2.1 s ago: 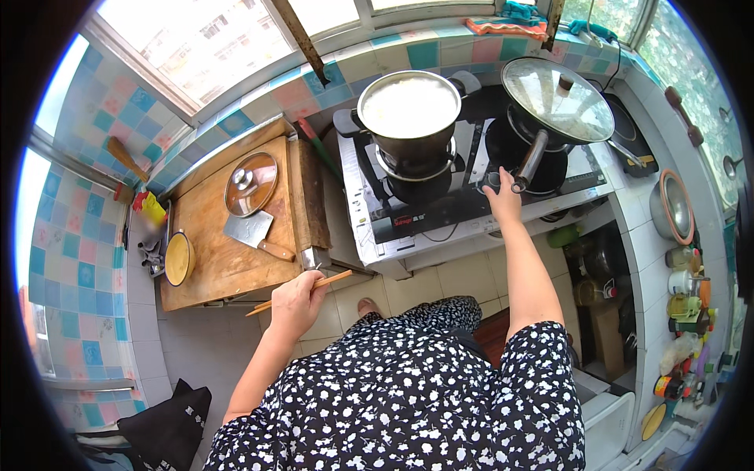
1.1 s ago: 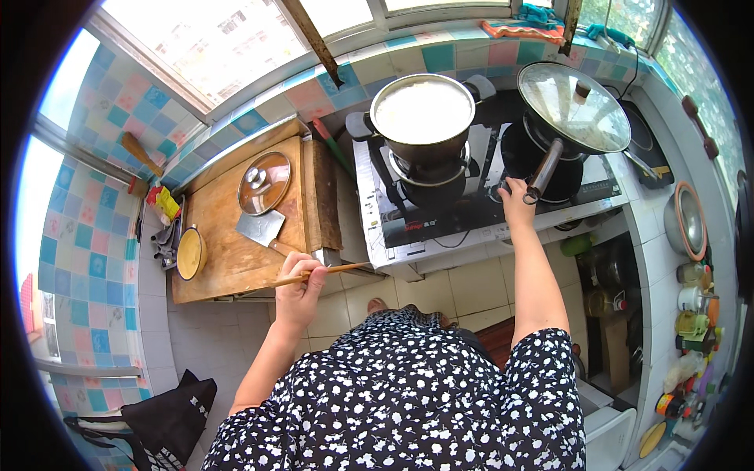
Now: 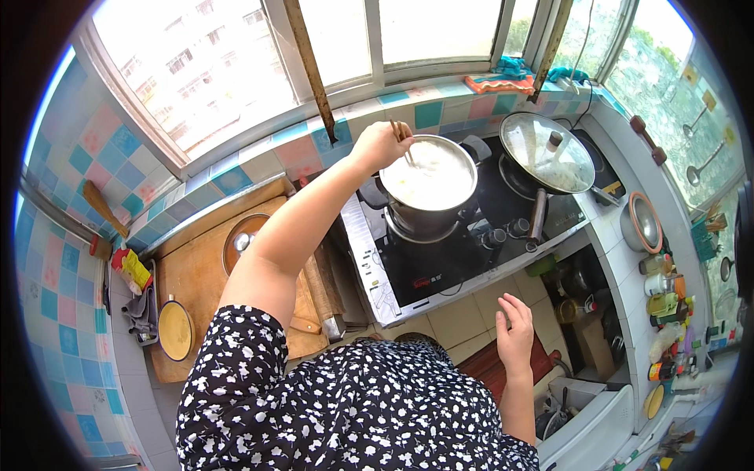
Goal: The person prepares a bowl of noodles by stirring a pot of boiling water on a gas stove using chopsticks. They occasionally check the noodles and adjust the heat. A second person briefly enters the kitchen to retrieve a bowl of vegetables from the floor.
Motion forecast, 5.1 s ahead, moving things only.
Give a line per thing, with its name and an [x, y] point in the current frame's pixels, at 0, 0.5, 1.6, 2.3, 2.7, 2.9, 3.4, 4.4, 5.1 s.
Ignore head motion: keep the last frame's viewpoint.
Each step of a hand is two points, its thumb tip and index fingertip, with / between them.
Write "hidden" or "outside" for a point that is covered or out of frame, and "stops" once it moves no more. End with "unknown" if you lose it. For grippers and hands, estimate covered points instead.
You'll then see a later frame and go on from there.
pair of wooden chopsticks: [402, 142] [378, 153] [332, 277] [288, 271] [349, 247] [404, 245] [519, 252] [525, 254] [379, 253]
yellow enamel bowl with blue rim: [176, 330] [176, 330] [176, 330] [176, 330] [179, 328] [176, 309] [289, 212] [356, 158] [201, 309]
left hand: [411, 140]/[407, 140] [392, 141]/[387, 154] [348, 294]/[343, 292] [190, 350]/[195, 360] [196, 342]/[191, 333] [190, 332]/[188, 318] [270, 249]/[283, 233] [332, 183]/[346, 179] [209, 332]/[205, 320]
right hand: [502, 314]/[503, 301] [486, 320]/[488, 307] [368, 254]/[338, 285] [289, 271]/[282, 281] [354, 262]/[343, 267] [408, 255]/[390, 259] [514, 269]/[499, 269] [525, 271]/[507, 275] [384, 263]/[373, 268]

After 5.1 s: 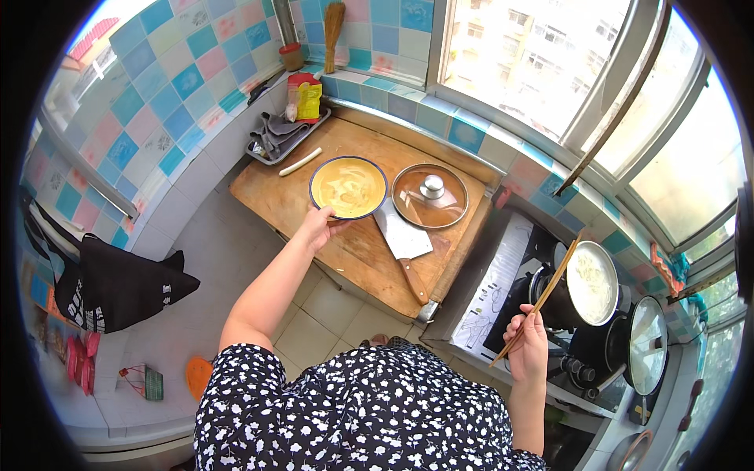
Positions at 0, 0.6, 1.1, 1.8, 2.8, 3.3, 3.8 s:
pair of wooden chopsticks: [538, 304] [531, 283] [550, 316] [570, 337] [583, 242] [564, 237] [602, 267]
yellow enamel bowl with blue rim: [349, 187] [325, 185] stops
left hand: [335, 209]/[339, 198] [311, 209]/[306, 207] [482, 345]/[498, 301] [552, 356]/[560, 342] [585, 240]/[580, 239] [568, 222]/[567, 233] [613, 267]/[603, 265]
right hand: [534, 313]/[524, 308] [533, 281]/[522, 278] [541, 315]/[529, 311] [556, 345]/[546, 331] [535, 373]/[549, 364] [518, 374]/[540, 362] [517, 374]/[539, 361]

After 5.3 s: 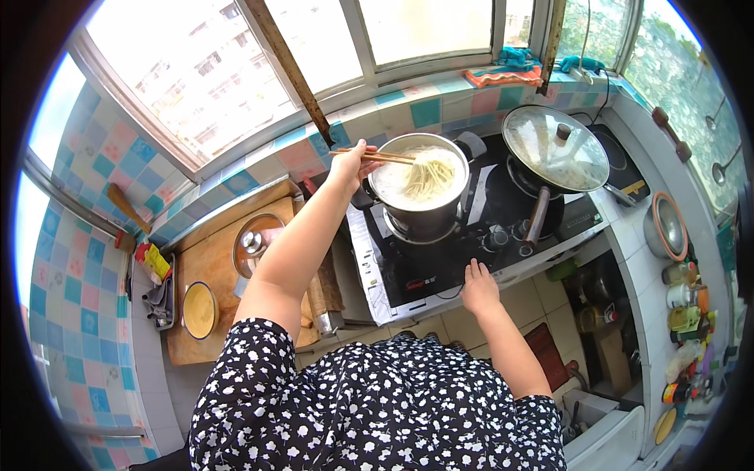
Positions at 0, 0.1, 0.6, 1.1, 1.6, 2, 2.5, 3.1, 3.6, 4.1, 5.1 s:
pair of wooden chopsticks: [373, 155] [375, 145] [390, 169] [414, 192] [364, 157] [364, 167] [399, 153] [374, 156] [360, 164] [385, 159] [371, 161]
left hand: [362, 140]/[374, 149] [359, 129]/[370, 137] [401, 160]/[396, 166] [423, 195]/[425, 191] [368, 146]/[367, 147] [356, 149]/[367, 160] [398, 140]/[397, 147] [371, 137]/[369, 145] [349, 148]/[359, 158] [390, 144]/[389, 153] [371, 144]/[377, 154]

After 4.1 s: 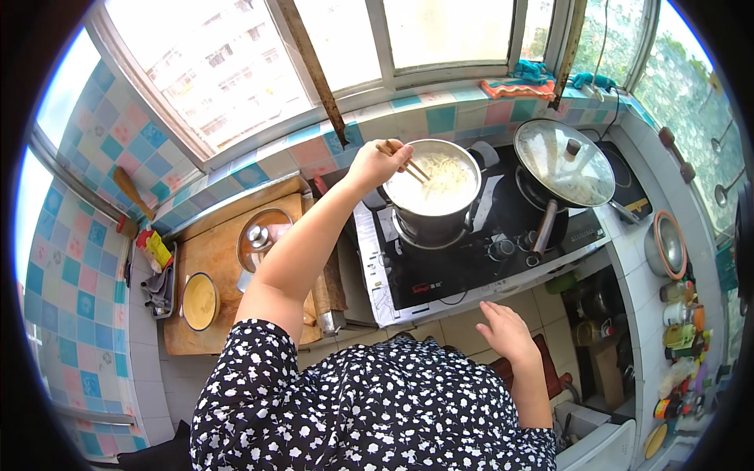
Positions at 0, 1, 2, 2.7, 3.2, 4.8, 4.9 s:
pair of wooden chopsticks: [404, 162] [388, 162] [406, 163] [393, 162] [417, 229] [380, 414] [384, 413]
left hand: [410, 147]/[407, 157] [390, 146]/[395, 156] [419, 139]/[412, 153] [401, 154]/[399, 156] [419, 238]/[417, 230] [376, 436]/[381, 430] [381, 435]/[385, 429]
right hand: [482, 326]/[486, 303] [483, 330]/[488, 308] [487, 335]/[493, 312] [487, 332]/[492, 310] [478, 305]/[471, 295] [499, 247]/[503, 226] [499, 244]/[503, 222]

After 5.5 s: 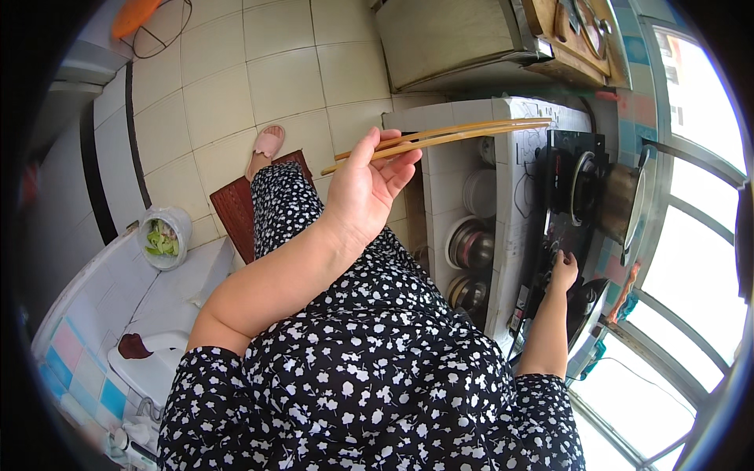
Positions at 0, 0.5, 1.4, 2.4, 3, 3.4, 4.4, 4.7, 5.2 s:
pair of wooden chopsticks: [434, 137] [433, 139] [461, 147] [660, 181] [668, 284] [643, 267] [653, 250] [654, 246] [655, 270]
left hand: [371, 131]/[395, 137] [375, 133]/[397, 140] [396, 128]/[418, 138] [606, 193]/[632, 228] [623, 96]/[637, 93] [628, 106]/[629, 102] [624, 72]/[622, 80] [633, 90]/[628, 95] [639, 118]/[635, 123]
right hand: [560, 250]/[568, 254] [560, 254]/[564, 256] [551, 251]/[566, 253] [609, 159]/[627, 163] [672, 297]/[666, 282] [643, 269]/[641, 267] [659, 254]/[650, 253] [662, 246]/[651, 245] [662, 273]/[653, 274]

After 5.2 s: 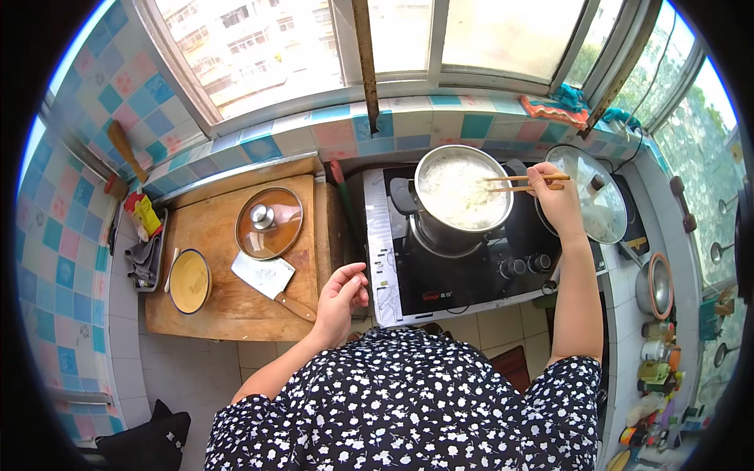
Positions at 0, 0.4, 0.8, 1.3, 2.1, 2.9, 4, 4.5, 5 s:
pair of wooden chopsticks: [525, 183] [522, 204] [516, 212] [501, 187] [537, 198] [524, 183] [511, 170] [513, 188] [528, 198]
left hand: [358, 279]/[363, 267] [348, 284]/[353, 273] stops
right hand: [530, 170]/[531, 178] [530, 188]/[521, 197] [536, 206]/[521, 207] [504, 177]/[501, 183] [541, 182]/[537, 190] [549, 170]/[537, 174] [527, 160]/[518, 167] [530, 165]/[521, 177] [534, 179]/[528, 186]

